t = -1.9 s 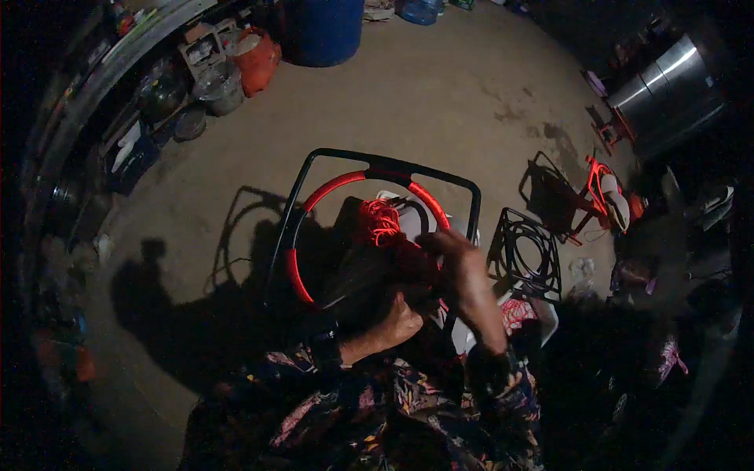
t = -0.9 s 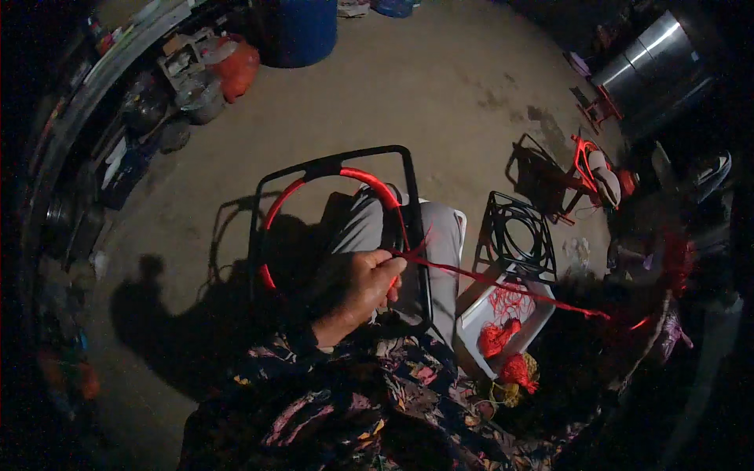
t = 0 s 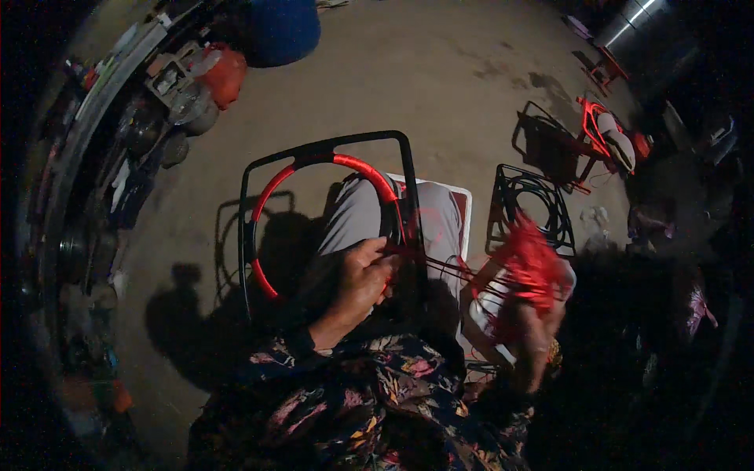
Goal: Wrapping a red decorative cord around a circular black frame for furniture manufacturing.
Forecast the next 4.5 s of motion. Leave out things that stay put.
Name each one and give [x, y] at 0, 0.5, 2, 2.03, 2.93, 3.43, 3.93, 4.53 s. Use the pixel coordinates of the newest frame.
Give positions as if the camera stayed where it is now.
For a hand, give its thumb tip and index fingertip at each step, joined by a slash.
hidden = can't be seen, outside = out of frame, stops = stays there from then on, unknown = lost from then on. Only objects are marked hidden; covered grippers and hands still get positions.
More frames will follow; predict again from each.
black frame with red-wrapped ring: [325, 231] [327, 230] [308, 199] [305, 195] [295, 191] [296, 216] [343, 203] [344, 203]
bundle of red cord: [528, 273] [571, 304] [431, 285] [429, 282] [400, 227] [374, 224] [367, 213] [359, 199]
left hand: [398, 258]/[396, 247] [402, 258]/[399, 264] [407, 235]/[394, 248] [408, 233]/[394, 246] [399, 223]/[389, 228] [393, 255]/[386, 259] [401, 287]/[397, 283] [405, 285]/[402, 281]
right hand: [516, 298]/[532, 276] [561, 309]/[568, 299] [453, 344]/[454, 320] [449, 340]/[449, 316] [397, 269]/[399, 252] [413, 281]/[404, 268] [370, 216]/[372, 205] [374, 199]/[357, 174]

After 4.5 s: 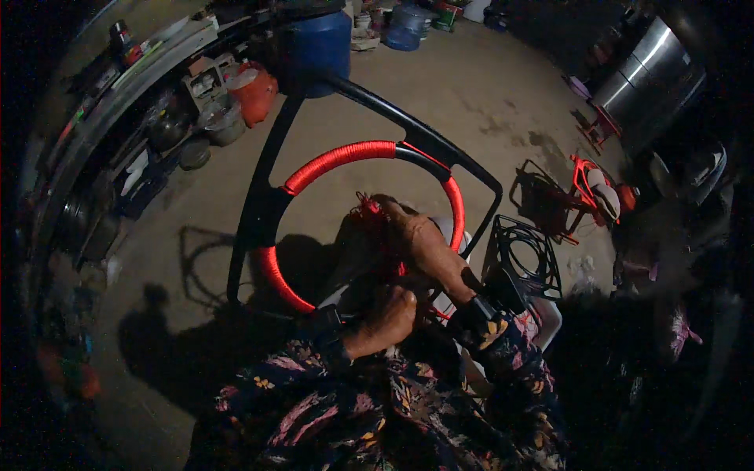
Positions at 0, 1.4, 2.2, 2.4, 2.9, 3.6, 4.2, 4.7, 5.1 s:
black frame with red-wrapped ring: [359, 231] [378, 233] [395, 246] [393, 248] [402, 247] [389, 248] [344, 253] [347, 258] [340, 258]
bundle of red cord: [379, 226] [550, 224] [499, 328] [508, 310] [489, 312] [540, 267] [587, 223] [669, 258] [451, 273]
left hand: [408, 311]/[405, 307] [434, 298]/[424, 297] [434, 308]/[416, 310] [433, 307]/[415, 310] [438, 306]/[421, 308] [426, 288]/[414, 302] [393, 279]/[398, 281] [397, 286]/[397, 284] [398, 289]/[394, 302]
right hand: [392, 227]/[381, 203] [538, 235]/[531, 227] [488, 336]/[484, 339] [499, 324]/[498, 324] [477, 316]/[475, 320] [529, 270]/[520, 270] [573, 230]/[562, 245] [567, 284]/[565, 289] [447, 286]/[450, 287]

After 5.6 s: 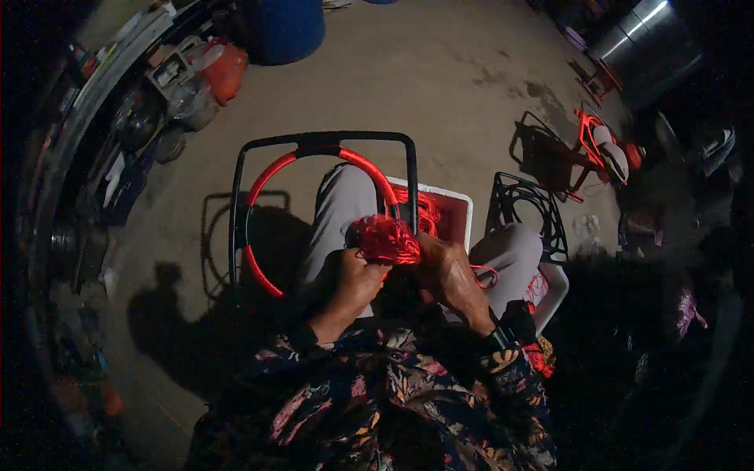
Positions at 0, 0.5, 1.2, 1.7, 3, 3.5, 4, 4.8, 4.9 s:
black frame with red-wrapped ring: [323, 224] [318, 226] [314, 234] [317, 239] [268, 200] [273, 193] [272, 211] [340, 211] [342, 210]
bundle of red cord: [391, 243] [599, 207] [459, 236] [446, 261] [389, 250] [381, 233] [361, 206] [377, 202] [378, 204]
left hand: [393, 256]/[391, 258] [389, 263]/[389, 265] [387, 264]/[385, 266] [380, 258]/[384, 275] [377, 226]/[367, 236] [375, 219]/[368, 223] [378, 226]/[369, 229] [408, 278]/[403, 271] [410, 278]/[405, 271]
right hand: [411, 262]/[409, 245] [583, 235]/[586, 222] [453, 239]/[450, 237] [431, 279]/[431, 272] [394, 292]/[399, 275] [371, 271]/[370, 247] [386, 272]/[381, 253] [385, 211]/[379, 193] [388, 211]/[382, 192]

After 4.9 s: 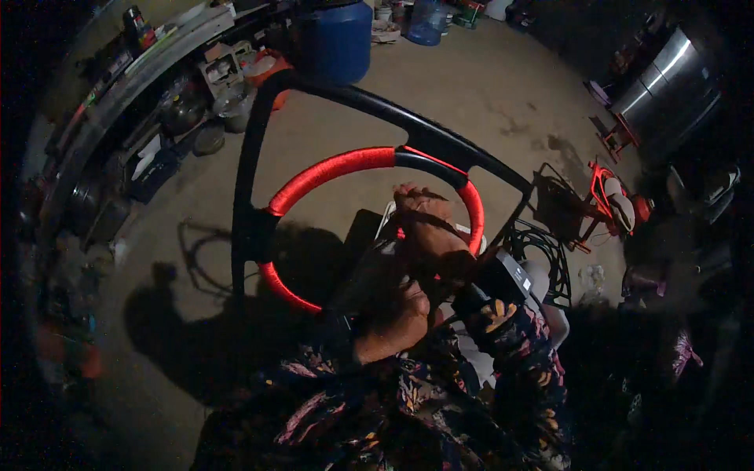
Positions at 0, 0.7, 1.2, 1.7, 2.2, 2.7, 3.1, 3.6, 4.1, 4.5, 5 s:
black frame with red-wrapped ring: [370, 231] [368, 228] [357, 232] [364, 231] [354, 232] [360, 237] [353, 235] [366, 237] [372, 229] [377, 224] [394, 222]
bundle of red cord: [402, 231] [404, 216] [401, 236] [403, 228] [376, 250] [383, 226] [583, 244] [565, 313] [490, 307] [471, 318] [475, 320]
left hand: [423, 301]/[419, 294] [423, 300]/[419, 290] [422, 297]/[419, 285] [418, 287]/[414, 273] [417, 289]/[414, 274] [420, 286]/[416, 274] [410, 284]/[407, 281] [427, 297]/[414, 299] [416, 317]/[419, 313] [423, 315]/[424, 311] [438, 312]/[438, 309]
right hand: [410, 239]/[407, 220] [408, 239]/[403, 221] [428, 228]/[427, 213] [415, 246]/[412, 226] [408, 241]/[403, 228] [401, 247]/[405, 221] [577, 244]/[566, 224] [568, 313]/[563, 303] [482, 314]/[479, 312] [453, 328]/[454, 324] [450, 334]/[453, 320]

